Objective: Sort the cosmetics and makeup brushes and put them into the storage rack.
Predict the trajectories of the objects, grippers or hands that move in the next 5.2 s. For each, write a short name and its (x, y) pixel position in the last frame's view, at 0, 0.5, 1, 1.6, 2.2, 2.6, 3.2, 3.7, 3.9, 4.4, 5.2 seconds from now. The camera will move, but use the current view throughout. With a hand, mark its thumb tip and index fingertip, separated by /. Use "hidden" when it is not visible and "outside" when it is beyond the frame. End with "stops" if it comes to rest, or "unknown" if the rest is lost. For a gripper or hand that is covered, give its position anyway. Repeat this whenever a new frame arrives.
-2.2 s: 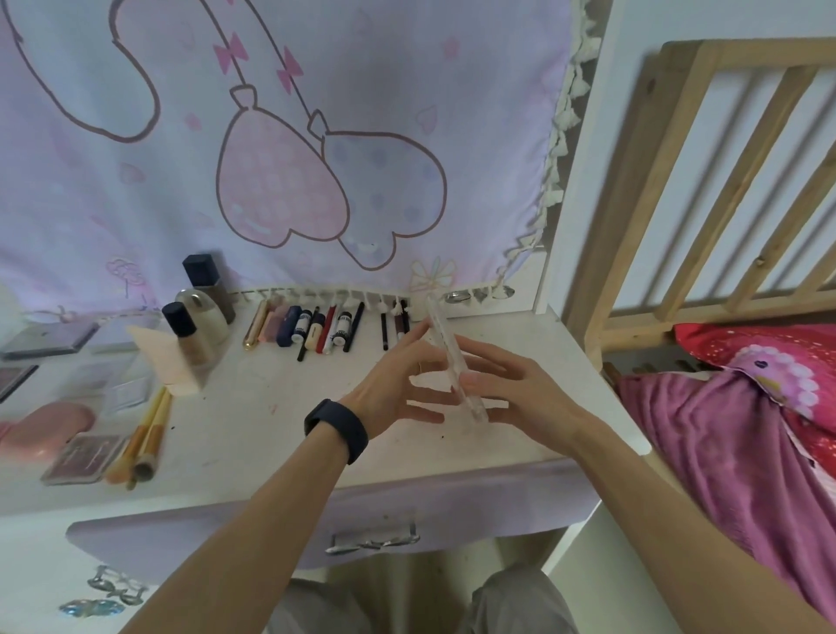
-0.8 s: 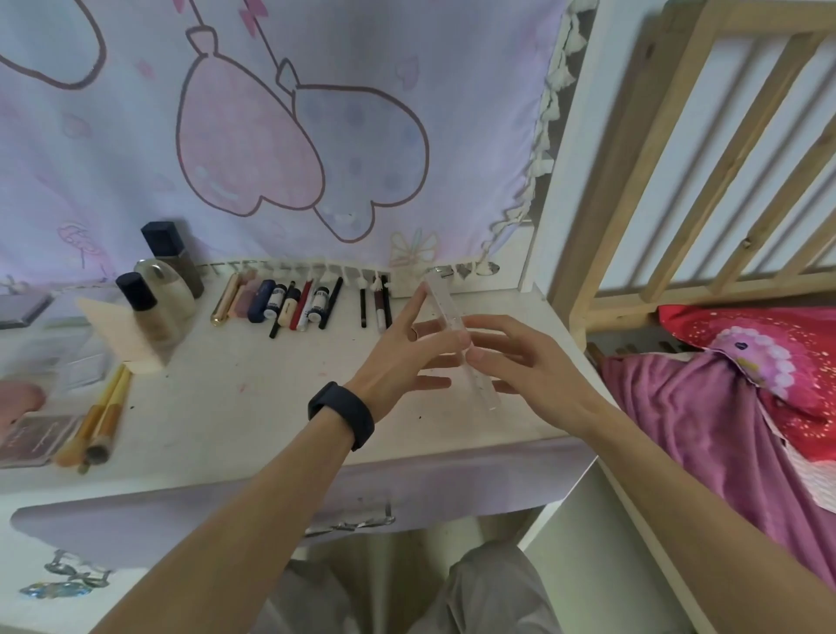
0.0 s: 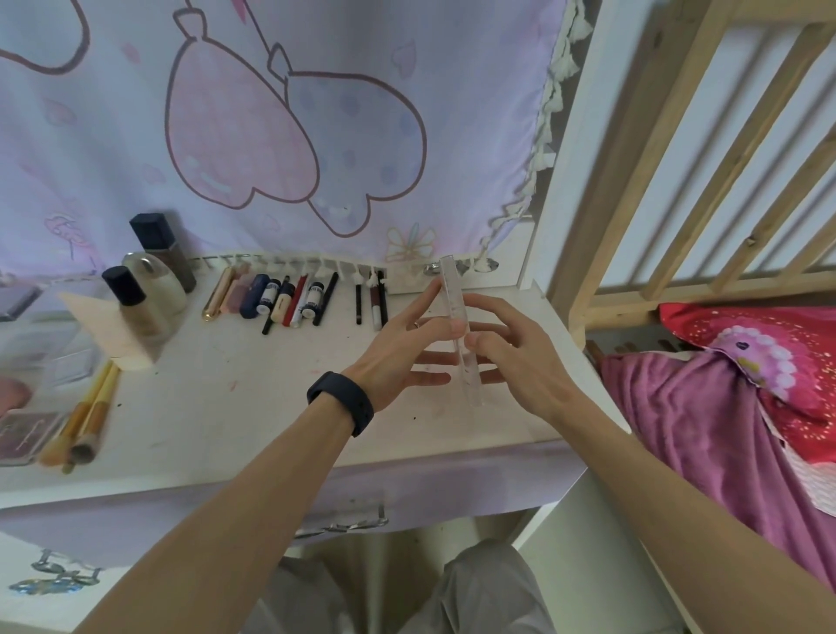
clear false eyelash case: (461, 329) (460, 325) (462, 328) (485, 352) (505, 330) (498, 324) stops
long black makeup pencil: (383, 299) (383, 299) (383, 299) (383, 299) (383, 299) (383, 299) (383, 299) (381, 307) (368, 312) (361, 319) (430, 371)
left hand: (467, 328)/(450, 276) (452, 322)/(450, 285) (449, 319)/(439, 278) (474, 365)/(442, 336) (480, 348)/(457, 324) (465, 344)/(458, 335) (388, 339)/(382, 323) (385, 333)/(370, 337) (353, 341)/(343, 359) (312, 356)/(317, 360) (359, 408)/(356, 434)
right hand: (471, 335)/(455, 295) (473, 320)/(455, 293) (560, 307)/(531, 315) (531, 290)/(556, 258) (536, 360)/(554, 332) (542, 353)/(546, 325) (489, 387)/(489, 370) (457, 398)/(456, 385) (459, 400)/(457, 384) (443, 379)/(450, 365) (447, 340)/(415, 373)

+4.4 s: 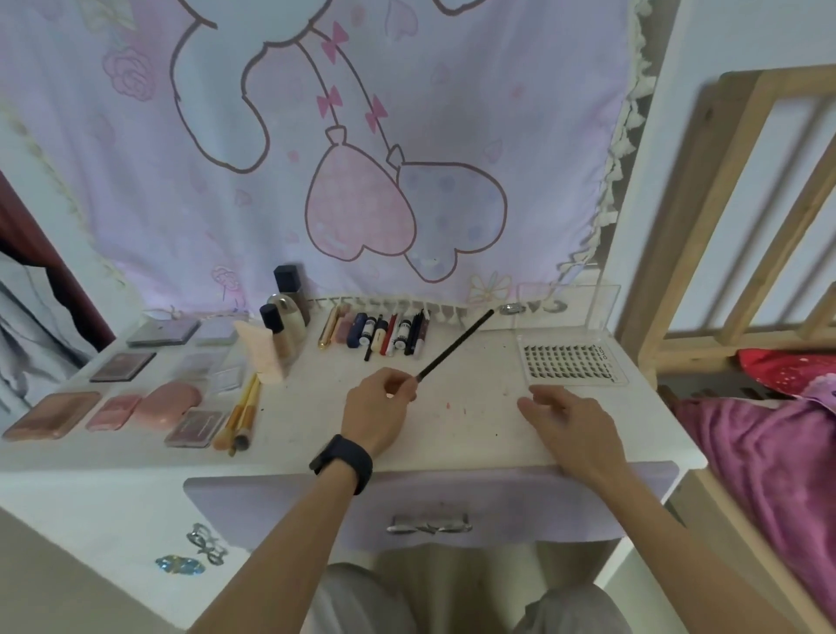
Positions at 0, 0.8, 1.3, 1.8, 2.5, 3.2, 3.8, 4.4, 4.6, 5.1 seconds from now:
long black makeup pencil: (455, 346) (514, 390) (517, 390) (516, 391) (562, 357) (485, 393) (474, 381) (465, 352) stops
left hand: (412, 376)/(416, 380) (453, 419)/(447, 443) (463, 420)/(463, 442) (473, 424)/(457, 457) (398, 382)/(405, 411) (465, 370)/(441, 369) (434, 347)/(425, 361) (412, 372)/(404, 361) (417, 375)/(412, 366) (413, 380)/(419, 373)
right hand: (521, 400)/(526, 391) (524, 367)/(496, 395) (526, 364)/(499, 396) (520, 366)/(498, 399) (581, 334)/(550, 360) (472, 398)/(470, 371) (496, 405)/(489, 394) (474, 370)/(475, 370) (464, 374)/(469, 374) (468, 377)/(467, 363)

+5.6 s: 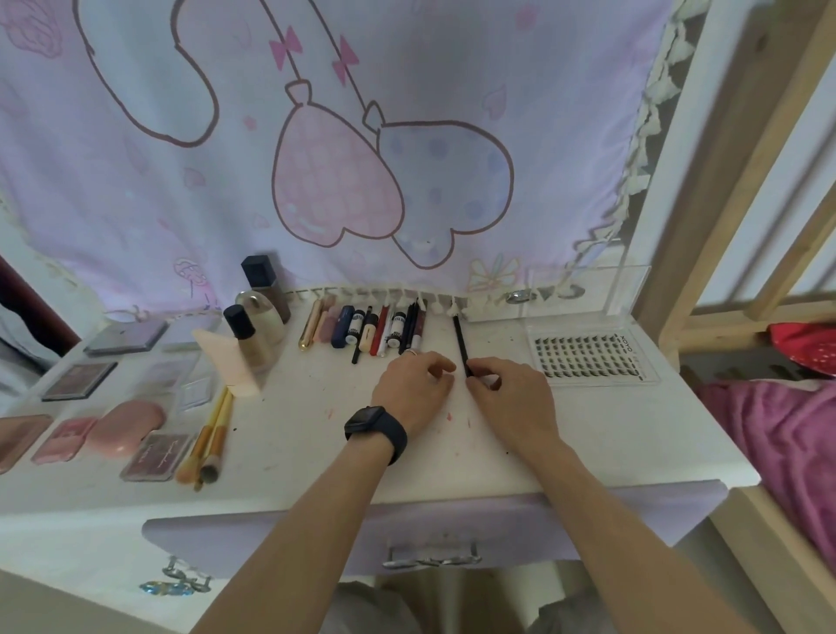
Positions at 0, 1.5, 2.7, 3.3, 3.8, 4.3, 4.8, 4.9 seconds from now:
reddish-brown lip gloss tube: (421, 324) (421, 324) (486, 400) (480, 423) (449, 417) (457, 401) (456, 409) (458, 409)
lip gloss wand with white handle: (415, 342) (415, 342) (434, 417) (432, 423) (434, 359) (498, 397) (492, 405) (490, 407)
left hand: (448, 369)/(453, 364) (420, 349)/(409, 339) (419, 412)/(438, 411) (418, 407)/(425, 440) (448, 396)/(459, 393) (454, 401)/(456, 398) (448, 407)/(454, 403) (445, 406)/(453, 402)
right hand: (473, 375)/(469, 358) (491, 414)/(495, 397) (525, 371)/(510, 386) (520, 420)/(502, 432) (478, 425)/(474, 436) (485, 398)/(486, 394) (488, 397)/(488, 399) (491, 389)/(491, 409)

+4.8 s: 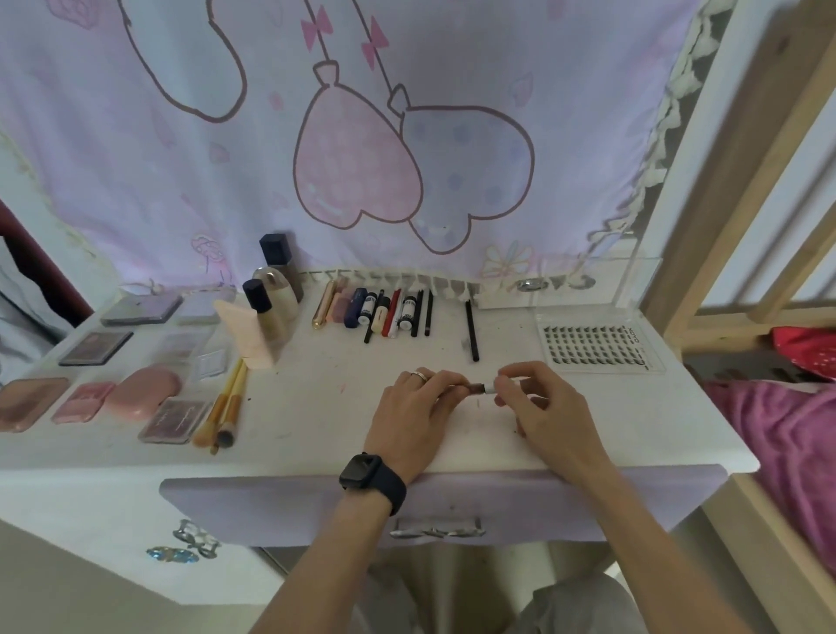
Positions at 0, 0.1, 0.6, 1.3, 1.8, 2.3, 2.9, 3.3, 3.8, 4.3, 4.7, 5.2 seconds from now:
reddish-brown lip gloss tube: (466, 390) (468, 390) (469, 389) (465, 383) (459, 377) (444, 367) (502, 387) (532, 395) (532, 389) (540, 393) (543, 391) (547, 394)
lip gloss wand with white handle: (502, 387) (499, 389) (508, 386) (530, 373) (546, 373) (545, 371) (578, 392) (549, 408) (544, 404) (553, 401) (557, 403) (558, 408)
left hand: (460, 385)/(465, 383) (458, 384)/(464, 382) (455, 385)/(460, 382) (452, 381)/(455, 375) (442, 377)/(447, 370) (427, 371)/(436, 362) (508, 366)/(503, 367) (549, 382)/(538, 389) (540, 393)/(523, 380) (550, 406)/(534, 389) (550, 400)/(542, 388) (550, 407)/(549, 396)
right hand: (500, 377)/(499, 379) (503, 370)/(502, 389) (509, 384)/(506, 379) (547, 373)/(537, 365) (569, 370)/(557, 368) (569, 372)/(560, 368) (579, 410)/(587, 419) (543, 425)/(560, 433) (540, 441)/(557, 427) (565, 423)/(557, 415) (572, 439)/(570, 425) (567, 441)/(566, 420)

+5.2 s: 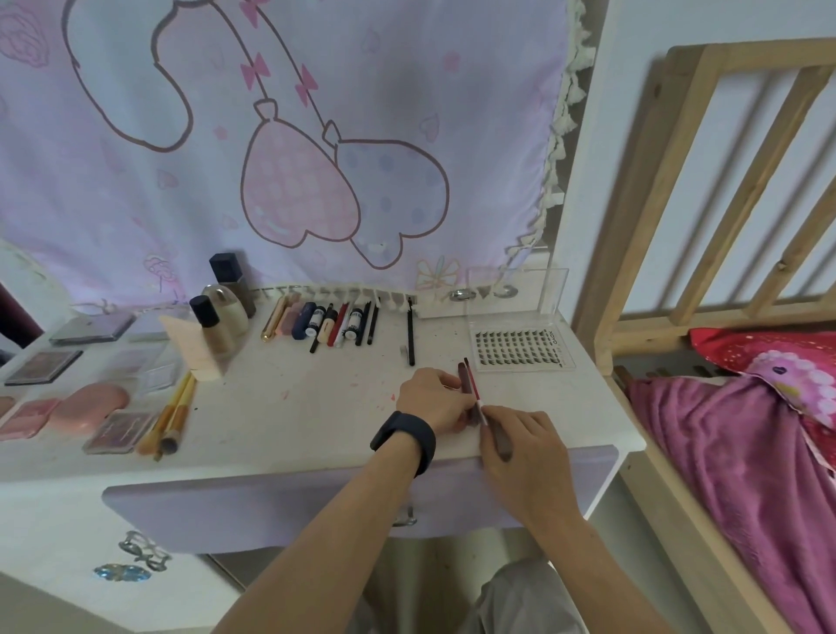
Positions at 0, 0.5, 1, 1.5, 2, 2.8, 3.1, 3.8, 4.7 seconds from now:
slim black eyeliner pen: (372, 325) (372, 325) (372, 325) (372, 325) (372, 325) (369, 372) (367, 383) (375, 374) (372, 391)
short black eyeliner cap: hidden hidden hidden hidden hidden (382, 356) (385, 369) (394, 361) (407, 384)
left hand: (472, 402)/(468, 391) (478, 412)/(464, 393) (464, 395)/(450, 381) (374, 369)/(373, 351) (370, 345)/(374, 336) (349, 387)/(338, 390) (341, 394)/(334, 392) (346, 379)/(344, 378) (334, 390)/(346, 386)
right hand: (485, 431)/(484, 413) (483, 434)/(486, 415) (484, 436)/(488, 415) (407, 430)/(405, 405) (397, 419)/(397, 401) (400, 422)/(401, 406) (402, 425)/(403, 406) (401, 422)/(403, 405) (421, 373)/(411, 379)

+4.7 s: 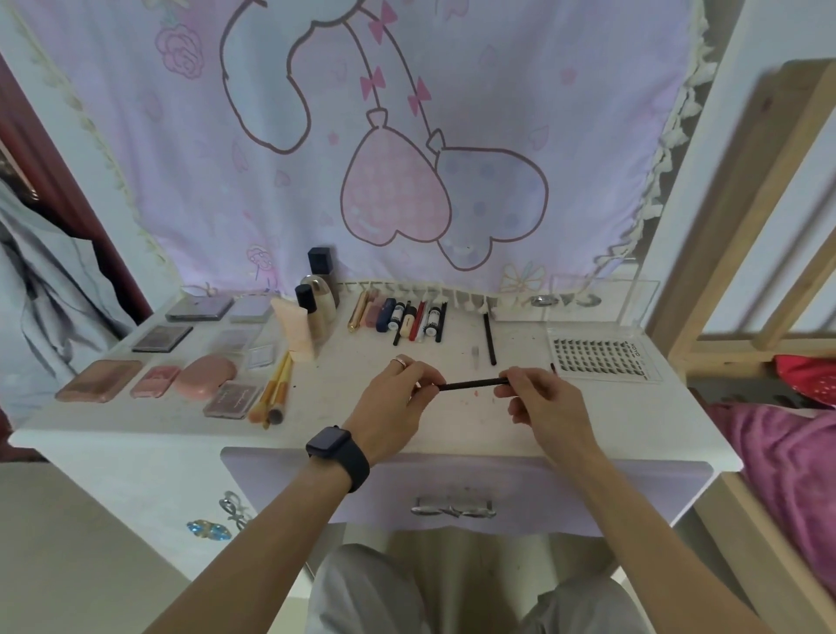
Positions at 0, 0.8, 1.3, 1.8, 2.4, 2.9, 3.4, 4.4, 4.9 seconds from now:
slim black eyeliner pen: (464, 384) (441, 361) (468, 337) (520, 385) (533, 359) (525, 348) (498, 332) stops
short black eyeliner cap: (500, 380) (637, 390) (559, 402) (531, 391) (540, 359) (528, 336) (514, 325) (503, 343) (504, 349)
left hand: (431, 379)/(440, 377) (407, 373)/(419, 377) (481, 367)/(486, 373) (524, 415)/(517, 412) (523, 396)/(526, 393) (482, 356)/(482, 343) (486, 354)/(486, 340) (504, 356)/(494, 337) (495, 355)/(491, 338)
right hand: (513, 371)/(502, 376) (650, 389)/(639, 388) (566, 417)/(557, 398) (534, 403)/(532, 389) (529, 363)/(524, 362) (520, 342)/(524, 356) (513, 332)/(525, 344) (508, 345)/(499, 346) (499, 351)/(491, 345)

